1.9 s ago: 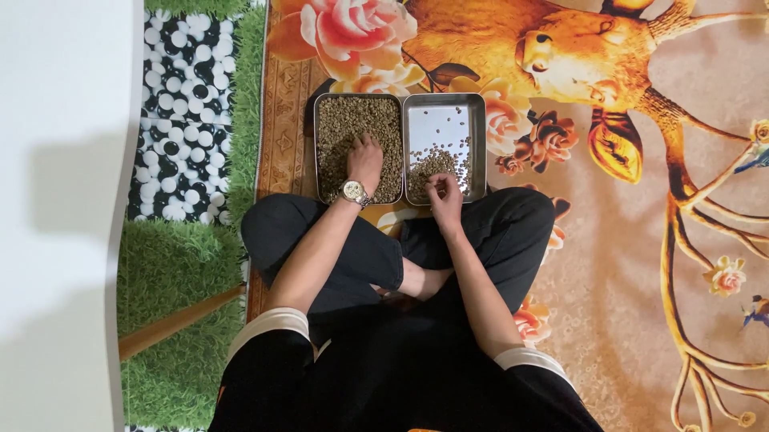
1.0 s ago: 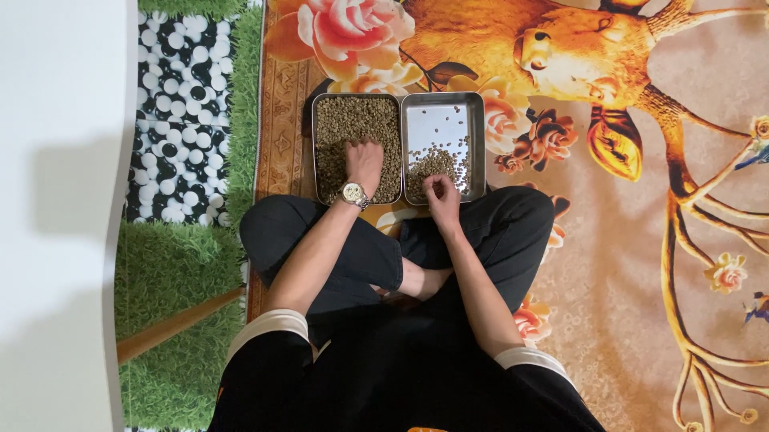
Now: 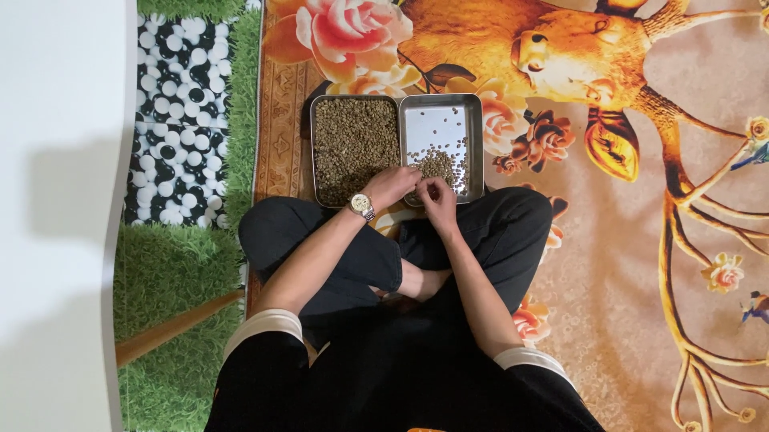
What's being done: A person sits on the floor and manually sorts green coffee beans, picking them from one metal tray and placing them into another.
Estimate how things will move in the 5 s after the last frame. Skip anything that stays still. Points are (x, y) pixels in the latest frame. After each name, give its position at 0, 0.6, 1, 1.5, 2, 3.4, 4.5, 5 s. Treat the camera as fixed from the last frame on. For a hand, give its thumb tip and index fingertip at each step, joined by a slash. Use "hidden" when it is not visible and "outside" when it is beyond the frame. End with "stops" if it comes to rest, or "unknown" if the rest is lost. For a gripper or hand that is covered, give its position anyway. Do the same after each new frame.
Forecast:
left hand: (416, 186)/(412, 184) (415, 190)/(411, 185) (415, 192)/(411, 182) (414, 195)/(409, 186) (419, 185)/(412, 177) (411, 230)/(400, 221) (350, 180)/(354, 169) (357, 173)/(355, 169)
right hand: (419, 187)/(418, 187) (416, 190)/(419, 185) (429, 183)/(437, 179) (410, 189)/(411, 190) (425, 182)/(430, 179) (425, 202)/(427, 209) stops

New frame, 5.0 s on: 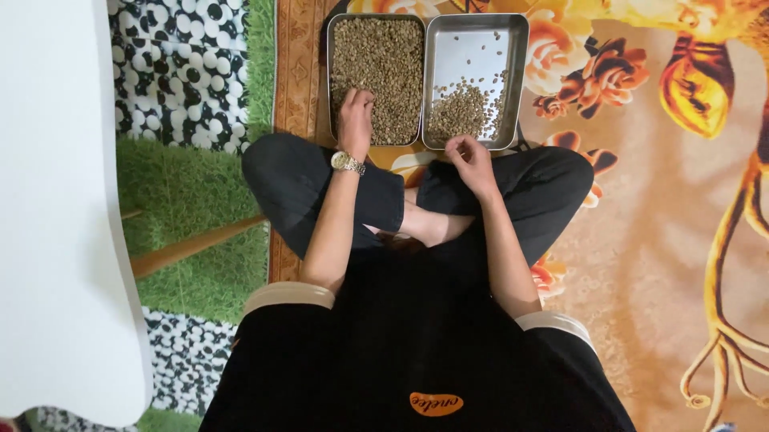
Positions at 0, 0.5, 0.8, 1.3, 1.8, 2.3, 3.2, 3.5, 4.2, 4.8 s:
pinch of green coffee beans: (362, 92) (422, 126) (423, 130) (482, 129) hidden hidden hidden hidden hidden hidden
pinch of green coffee beans: hidden hidden hidden hidden hidden hidden hidden (379, 87) (465, 132) (474, 128)
left hand: (374, 99)/(371, 95) (420, 134)/(424, 124) (419, 135)/(420, 125) (401, 126)/(398, 113) (378, 107)/(383, 90) (384, 103)/(390, 87) (385, 105)/(389, 94) (388, 100)/(389, 95) (466, 138)/(464, 137) (471, 136)/(467, 124)
right hand: (447, 148)/(446, 146) (419, 131)/(423, 133) (420, 136)/(424, 135) (481, 127)/(481, 133) (479, 132)/(479, 131) (479, 132)/(478, 130) (478, 131)/(478, 129) (479, 131)/(478, 130) (463, 140)/(463, 138) (475, 130)/(474, 133)

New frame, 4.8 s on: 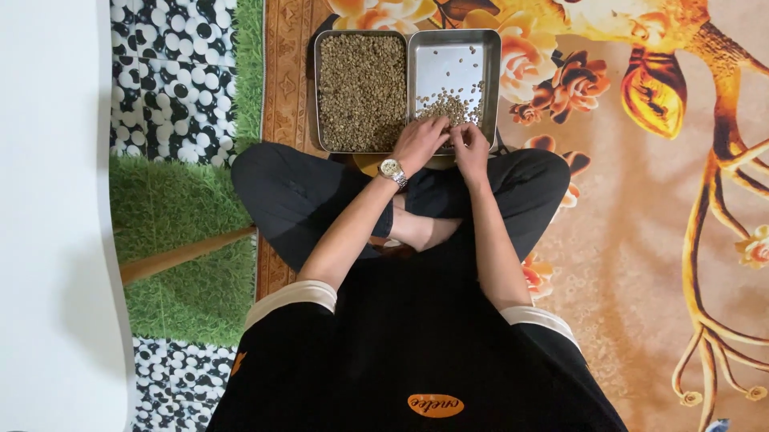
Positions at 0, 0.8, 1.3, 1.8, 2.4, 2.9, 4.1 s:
pinch of green coffee beans: hidden hidden hidden hidden (398, 83) (380, 102) (425, 137)
left hand: (450, 135)/(445, 124) (395, 97)/(392, 88) (408, 96)/(404, 95) (397, 97)/(400, 96) (393, 96)/(396, 92) (385, 105)/(384, 110) (427, 143)/(421, 140)
right hand: (453, 129)/(452, 132) (451, 132)/(450, 134) (450, 133)/(449, 133) (449, 133)/(447, 135) (450, 133)/(450, 133) (449, 132)/(448, 133) (426, 142)/(425, 138)

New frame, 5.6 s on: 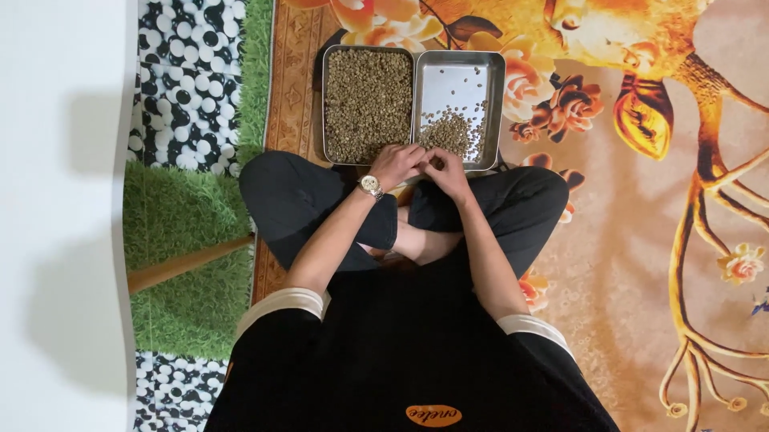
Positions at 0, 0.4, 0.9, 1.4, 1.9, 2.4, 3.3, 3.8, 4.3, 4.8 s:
pinch of green coffee beans: hidden hidden hidden hidden hidden (384, 115) (424, 154) (426, 159) (434, 150) hidden
left hand: (425, 168)/(418, 158) (421, 160)/(421, 148) (376, 135)/(384, 124) (376, 135)/(379, 122) (378, 128)/(378, 125) (383, 128)/(382, 129) (415, 162)/(425, 148) (419, 171)/(426, 158) (366, 108)/(360, 103) (366, 113)/(363, 107)
right hand: (419, 166)/(421, 162) (421, 164)/(423, 158) (430, 160)/(430, 153) (429, 158)/(434, 147) (428, 156)/(432, 149) (429, 155)/(427, 152) (422, 157)/(431, 153) (416, 170)/(419, 167) (433, 148)/(439, 150) (426, 152)/(433, 152)

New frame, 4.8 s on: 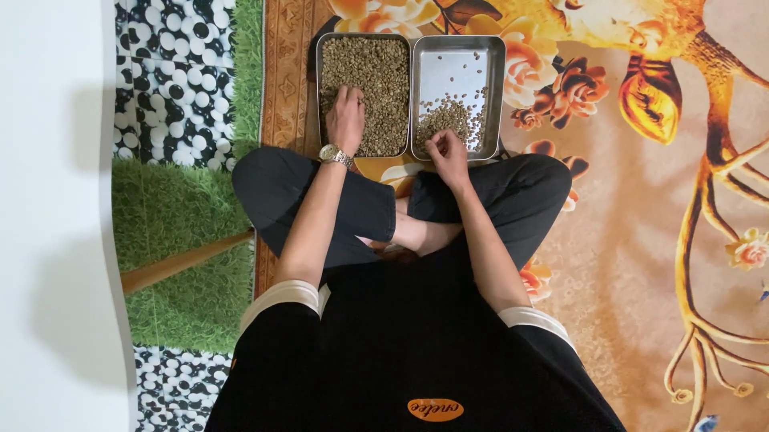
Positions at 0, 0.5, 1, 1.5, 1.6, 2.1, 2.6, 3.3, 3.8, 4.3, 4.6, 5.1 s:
pinch of green coffee beans: hidden hidden (351, 92) (420, 144) (421, 144) (415, 138) (423, 146) (418, 145) (422, 152) (445, 140) hidden hidden
left hand: (363, 102)/(360, 96) (362, 101)/(358, 102) (358, 97)/(356, 97) (420, 145)/(415, 149) (421, 148)/(415, 150) (420, 146)/(411, 148) (422, 149)/(413, 150) (425, 158)/(410, 151) (419, 163)/(413, 156) (386, 143)/(371, 126) (367, 131)/(357, 128) (352, 101)/(352, 101)
right hand: (426, 141)/(432, 141) (423, 143)/(428, 144) (423, 143)/(428, 143) (420, 150)/(420, 146) (419, 151)/(421, 146) (446, 133)/(440, 137) (422, 153)/(419, 147) (425, 146)/(429, 146) (418, 159)/(417, 157) (444, 137)/(449, 139) (436, 140)/(443, 142) (437, 143)/(442, 144)

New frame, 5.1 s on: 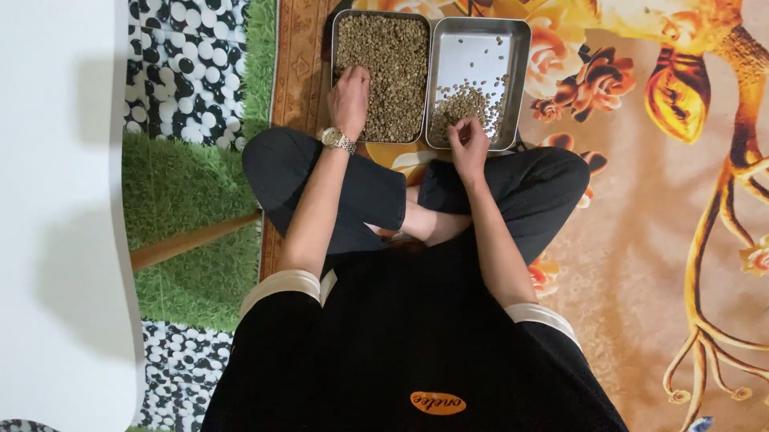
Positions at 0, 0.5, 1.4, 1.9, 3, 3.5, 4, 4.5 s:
pinch of green coffee beans: hidden hidden hidden hidden (386, 86) (436, 125) (437, 123) (443, 123)
left hand: (365, 80)/(365, 80) (372, 94)/(376, 88) (380, 93)/(380, 89) (383, 100)/(385, 92) (384, 98)/(389, 94) (432, 134)/(434, 131) stops
right hand: (451, 128)/(456, 129) (450, 129)/(455, 130) (450, 130)/(454, 131) (450, 129)/(455, 131) (447, 130)/(452, 134) (438, 132)/(440, 128) (433, 133)/(436, 128) (443, 124)/(443, 125)

